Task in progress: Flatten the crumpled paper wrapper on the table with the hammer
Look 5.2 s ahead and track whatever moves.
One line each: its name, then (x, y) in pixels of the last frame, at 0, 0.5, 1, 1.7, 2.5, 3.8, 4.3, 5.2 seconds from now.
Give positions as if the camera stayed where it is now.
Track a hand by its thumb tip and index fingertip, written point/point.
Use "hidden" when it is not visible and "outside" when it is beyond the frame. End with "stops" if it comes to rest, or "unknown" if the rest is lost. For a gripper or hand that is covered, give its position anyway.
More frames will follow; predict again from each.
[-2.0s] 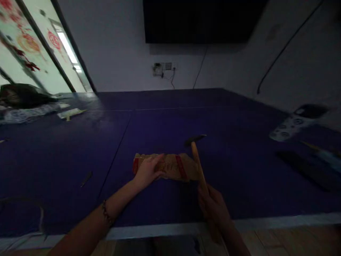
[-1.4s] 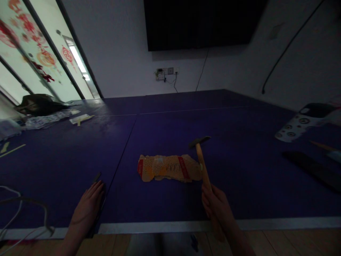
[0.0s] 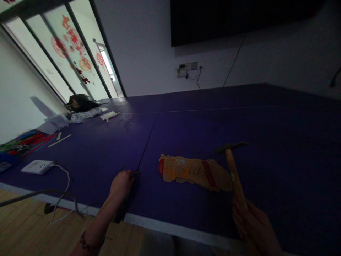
wooden-handled hammer: (237, 185) (236, 184) (237, 185) (237, 185) (237, 184) hidden hidden (244, 191)
small dark nail: hidden (137, 168) (185, 170) (188, 171) (189, 171) (187, 171) (184, 170) (187, 171)
left hand: (133, 178)/(133, 181) (138, 173)/(140, 175) (181, 171)/(183, 172) (187, 174)/(187, 174) (188, 174)/(187, 174) (188, 174)/(189, 175) (188, 174)/(189, 174) (188, 178)/(187, 169)

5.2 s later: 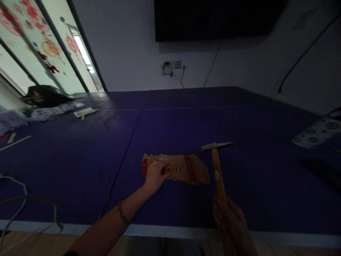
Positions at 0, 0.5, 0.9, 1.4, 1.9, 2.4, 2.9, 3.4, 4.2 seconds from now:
wooden-handled hammer: (219, 182) (218, 181) (216, 181) (215, 182) (216, 181) (215, 181) (214, 180) (213, 181) (211, 180)
small dark nail: (107, 183) (107, 183) (126, 178) (150, 172) (163, 167) stops
left hand: (171, 175)/(170, 166) (137, 170)/(138, 168) (104, 187)/(104, 192) (150, 173)/(149, 175) (165, 169)/(163, 171) (164, 170)/(165, 170) (165, 170)/(166, 171) stops

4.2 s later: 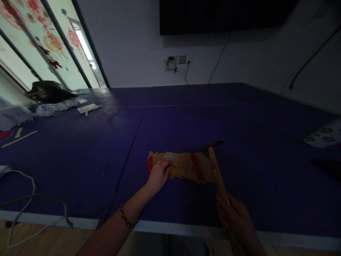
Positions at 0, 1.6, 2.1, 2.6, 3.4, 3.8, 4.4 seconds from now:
wooden-handled hammer: (219, 179) hidden hidden hidden (227, 178) (223, 175) (222, 174)

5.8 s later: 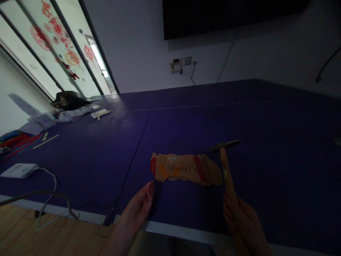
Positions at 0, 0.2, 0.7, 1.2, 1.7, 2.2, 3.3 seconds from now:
wooden-handled hammer: (229, 181) (229, 182) (228, 181) (226, 180) (213, 181) (217, 180) (208, 182)
small dark nail: hidden (151, 185) (150, 186) (149, 176) (161, 163) (170, 166) (169, 166)
right hand: (224, 197)/(226, 208) (223, 196)/(226, 207) (224, 196)/(226, 208) (222, 200)/(221, 207) (214, 205)/(214, 212) (218, 202)/(218, 209) (209, 204)/(212, 214)

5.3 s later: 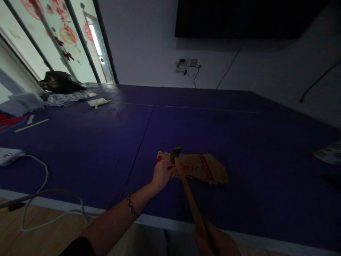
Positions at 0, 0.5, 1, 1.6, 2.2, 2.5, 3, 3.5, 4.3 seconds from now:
wooden-handled hammer: hidden hidden (229, 186) (229, 182) (224, 179) (223, 181) (223, 181) (223, 182) (220, 181)
small dark nail: (116, 164) (116, 164) (116, 164) (116, 164) (116, 163) (116, 162) (143, 157) (170, 165) (171, 164)
left hand: (175, 168)/(177, 171) (175, 169)/(176, 171) (178, 171)/(178, 167) (177, 172)/(176, 163) (122, 161)/(121, 159) (113, 167)/(114, 166) (142, 159)/(143, 161) (171, 166)/(171, 167) (170, 166)/(171, 170)

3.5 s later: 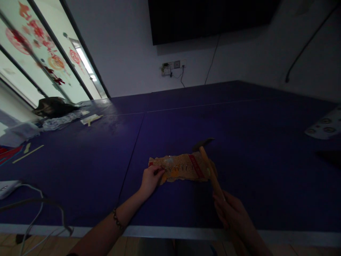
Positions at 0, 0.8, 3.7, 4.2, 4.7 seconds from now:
left hand: (164, 170)/(165, 171) (163, 170)/(164, 174) (163, 174)/(164, 170) (163, 179)/(156, 162) (161, 211)/(155, 192)

